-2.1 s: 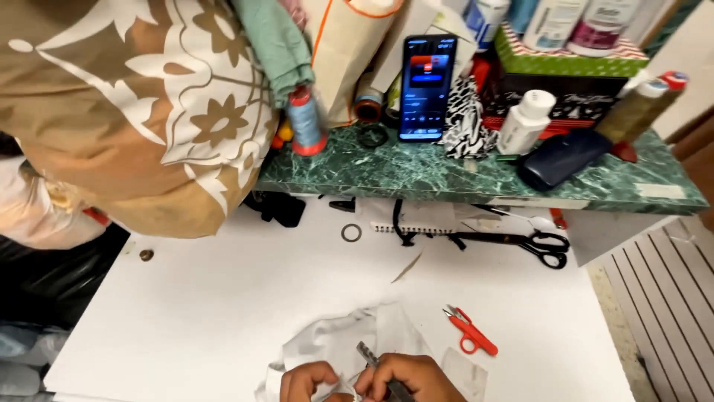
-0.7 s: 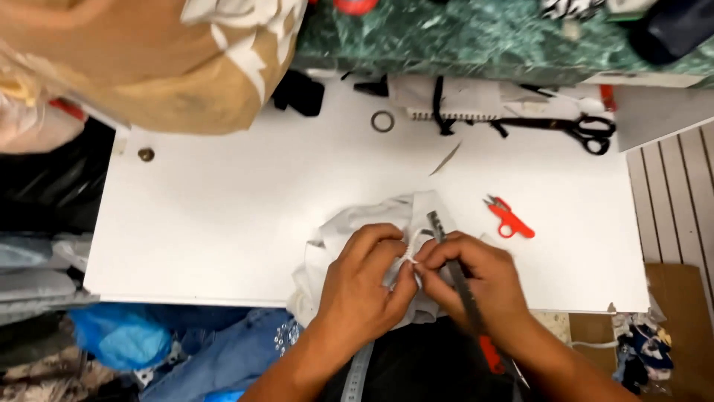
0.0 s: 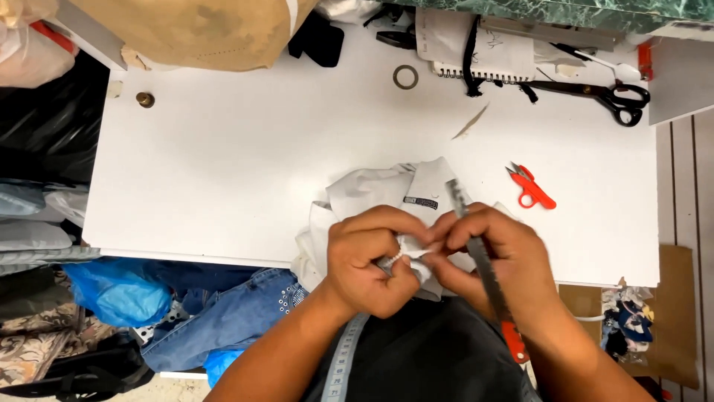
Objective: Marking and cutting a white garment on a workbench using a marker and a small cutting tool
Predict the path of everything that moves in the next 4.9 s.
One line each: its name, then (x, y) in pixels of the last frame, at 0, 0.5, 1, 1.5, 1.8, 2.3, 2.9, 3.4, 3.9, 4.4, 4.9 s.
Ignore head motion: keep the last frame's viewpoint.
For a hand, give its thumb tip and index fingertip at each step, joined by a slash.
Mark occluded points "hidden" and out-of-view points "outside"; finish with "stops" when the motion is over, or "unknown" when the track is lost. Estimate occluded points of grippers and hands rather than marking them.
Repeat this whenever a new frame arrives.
white garment: (374, 207) (365, 220) (383, 213) (383, 210) (391, 211) (387, 218) (383, 211) (386, 201) (377, 202) (388, 207) (384, 209)
metal blade with red end: (488, 274) (509, 256) (539, 303) (517, 285) (564, 308) (556, 317) (524, 280) (528, 272) (542, 310) stops
long white zipper strip: (399, 257) (429, 256) (471, 247) (480, 252) (496, 269) (490, 286) (448, 266) (445, 246) (463, 253) (488, 263) (500, 260)
left hand: (404, 259)/(390, 270) (434, 264)/(427, 272) (475, 258)/(465, 271) (487, 262)/(471, 270) (496, 290)/(474, 293) (490, 313)/(472, 311) (450, 285)/(442, 290) (451, 250)/(441, 264) (435, 217)/(435, 245) (482, 262)/(469, 273) (503, 271)/(490, 279)
right hand: (429, 258)/(456, 250) (440, 245)/(464, 230) (516, 299)/(527, 294) (508, 291)/(525, 293) (545, 307)/(575, 308) (529, 306)/(543, 307) (463, 255)/(475, 261) (454, 248)/(482, 250) (515, 289)/(476, 262) (514, 292)/(542, 286) (517, 289)/(544, 289)

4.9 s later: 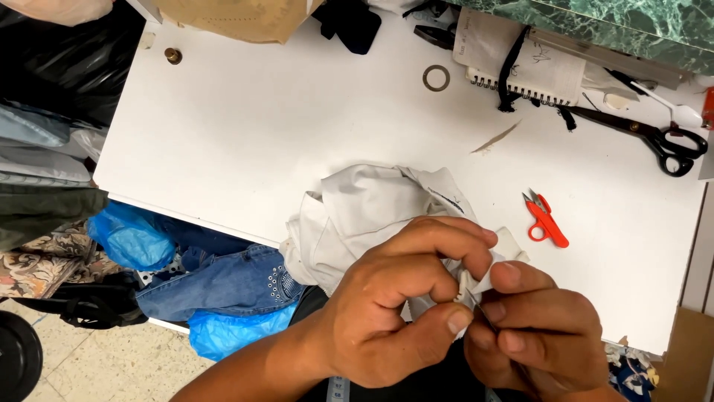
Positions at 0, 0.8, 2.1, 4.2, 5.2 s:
white garment: (359, 214) (356, 222) (366, 234) (424, 237) (437, 216)
metal blade with red end: (508, 355) (494, 343) (510, 353) (627, 262) (472, 303)
long white zipper strip: (462, 299) (464, 322) (472, 357) (144, 262) (366, 272)
left hand: (460, 312)/(447, 316) (454, 332)/(441, 339) (459, 370)/(432, 371) outside (384, 286)/(386, 258)
right hand: (486, 330)/(511, 339) (483, 336)/(512, 354) (500, 356)/(525, 370) (590, 221)/(610, 220) (397, 265)/(425, 271)

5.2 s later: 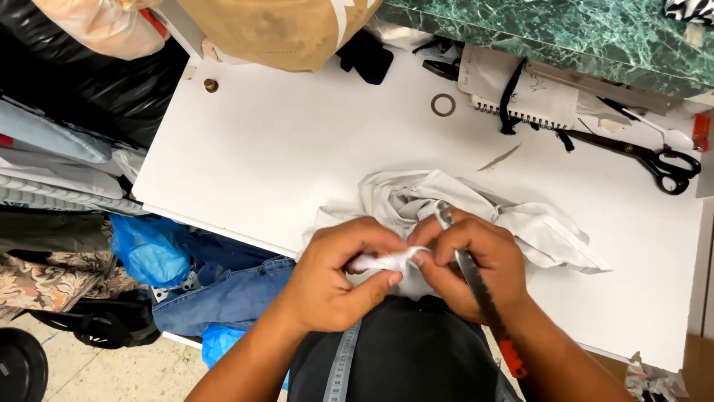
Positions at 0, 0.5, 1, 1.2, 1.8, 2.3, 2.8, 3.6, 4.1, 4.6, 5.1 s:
white garment: (446, 212) (431, 220) (426, 216) (421, 216) (422, 212) (413, 216) (399, 203) (402, 200) (442, 229) (437, 215) (437, 215)
metal blade with red end: (480, 290) (504, 317) (509, 313) (526, 304) (522, 298) (547, 298) (514, 327) (543, 327) (607, 285) (468, 266) (699, 294)
long white zipper strip: (385, 262) (427, 268) (446, 269) (459, 278) (453, 247) (440, 237) hidden hidden (454, 215) (317, 70) (472, 222)
left hand: (401, 273)/(402, 248) (431, 288)/(425, 271) (444, 284)/(436, 263) (437, 277)/(436, 278) (442, 278)/(440, 268) (434, 289)/(425, 276) (455, 264)/(462, 246) (473, 282)/(475, 265) (412, 216)/(415, 212) (332, 43)/(333, 42) (300, 198)/(302, 192)
right hand: (411, 258)/(437, 262) (449, 287)/(479, 304) (456, 290)/(484, 299) (473, 278)/(502, 286) (466, 276)/(478, 267) (479, 271)/(502, 266) (505, 315)/(539, 320) (523, 303)/(554, 312) (603, 248)/(561, 222) (401, 253)/(427, 211) (613, 239)/(635, 252)

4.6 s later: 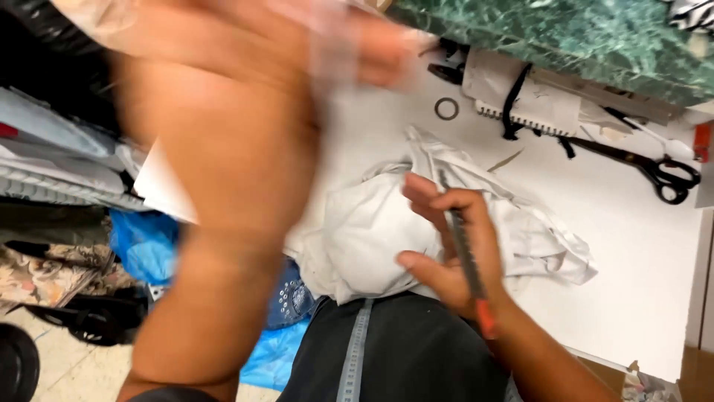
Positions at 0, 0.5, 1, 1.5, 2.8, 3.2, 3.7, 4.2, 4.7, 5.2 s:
white garment: (402, 229) (402, 229) (402, 229) (440, 227) (433, 235) (452, 240) (457, 233) (446, 222) (456, 223) (435, 223)
metal blade with red end: (469, 266) (698, 303) (617, 193) (526, 217) (548, 361) (618, 317) (607, 286) (585, 290) (563, 294) (645, 286)
long white zipper strip: (332, 56) (461, 227) (450, 54) stops
left hand: (344, 36)/(346, 34) (303, 194)/(306, 189) (294, 90)/(277, 75) (421, 162)/(440, 141) (445, 272)/(469, 258) (458, 292)/(480, 298) (475, 286)/(472, 304) (469, 270)/(483, 274) (472, 279)/(471, 289) (474, 281)/(473, 289)
right hand: (402, 252)/(430, 210) (613, 246)/(635, 259) (591, 156)/(620, 167) (507, 208)/(524, 198) (517, 291)/(510, 286) (566, 270)/(547, 269) (566, 257)/(539, 250) (525, 258)/(508, 248) (520, 258)/(517, 250) (587, 256)/(608, 260)

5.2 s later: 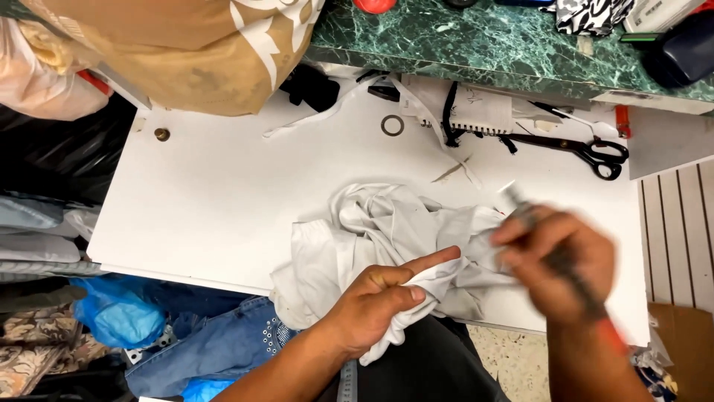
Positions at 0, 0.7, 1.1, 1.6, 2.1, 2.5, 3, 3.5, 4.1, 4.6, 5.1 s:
white garment: (374, 248) (373, 246) (370, 245) (374, 243) (397, 247) (387, 251) (386, 262) (384, 248) (392, 249) (396, 244) (398, 245)
metal blade with red end: (567, 274) (516, 248) (497, 296) (503, 269) (453, 287) (466, 261) (482, 228) (476, 223) (506, 293) (506, 259) (525, 251)
left hand: (424, 295)/(425, 303) (433, 300)/(417, 317) (443, 297)/(417, 313) (433, 287)/(438, 296) (398, 274)/(422, 245) (398, 276)/(417, 254) (386, 261)/(405, 263) (443, 270)/(434, 260) (431, 275)/(420, 297) (424, 271)/(418, 307) (427, 287)/(420, 311)
right hand: (515, 254)/(534, 255) (472, 240)/(493, 244) (433, 284)/(465, 284) (458, 252)/(485, 257) (462, 230)/(454, 225) (460, 237)/(452, 227) (446, 230)/(454, 206) (448, 223)/(444, 211) (476, 249)/(469, 254) (489, 248)/(469, 242) (469, 283)/(455, 284)

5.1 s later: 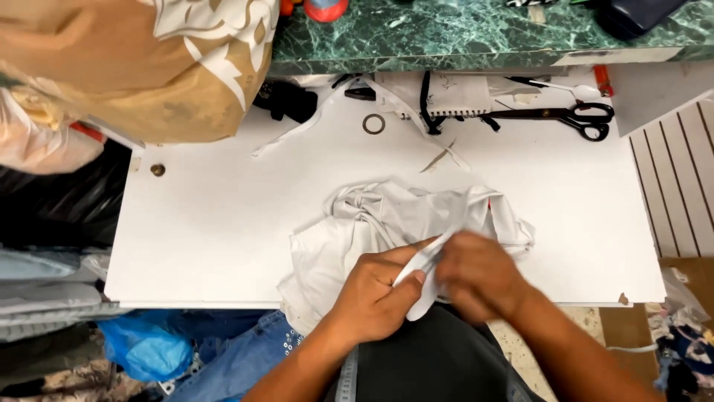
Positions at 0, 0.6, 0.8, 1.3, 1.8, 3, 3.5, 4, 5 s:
white garment: (385, 237) (380, 237) (385, 233) (386, 230) (386, 239) (375, 241) (370, 244) (381, 247) (373, 243)
metal blade with red end: (510, 222) (532, 204) (482, 243) (467, 237) (471, 225) (493, 232) (482, 227) stops
left hand: (416, 273)/(414, 297) (406, 265)/(430, 265) (406, 262)/(429, 251) (397, 258)/(420, 263) (375, 257)/(384, 259) (417, 242)/(405, 253) (406, 234)/(390, 252) (411, 242)/(388, 258) (393, 256)/(376, 271)
right hand: (462, 263)/(448, 266) (486, 211)/(498, 205) (443, 238)/(464, 233) (428, 239)/(454, 236) (436, 226)/(460, 227) (470, 236)/(455, 227) (462, 228)/(459, 251) (451, 247)/(442, 239) (463, 229)/(447, 226)

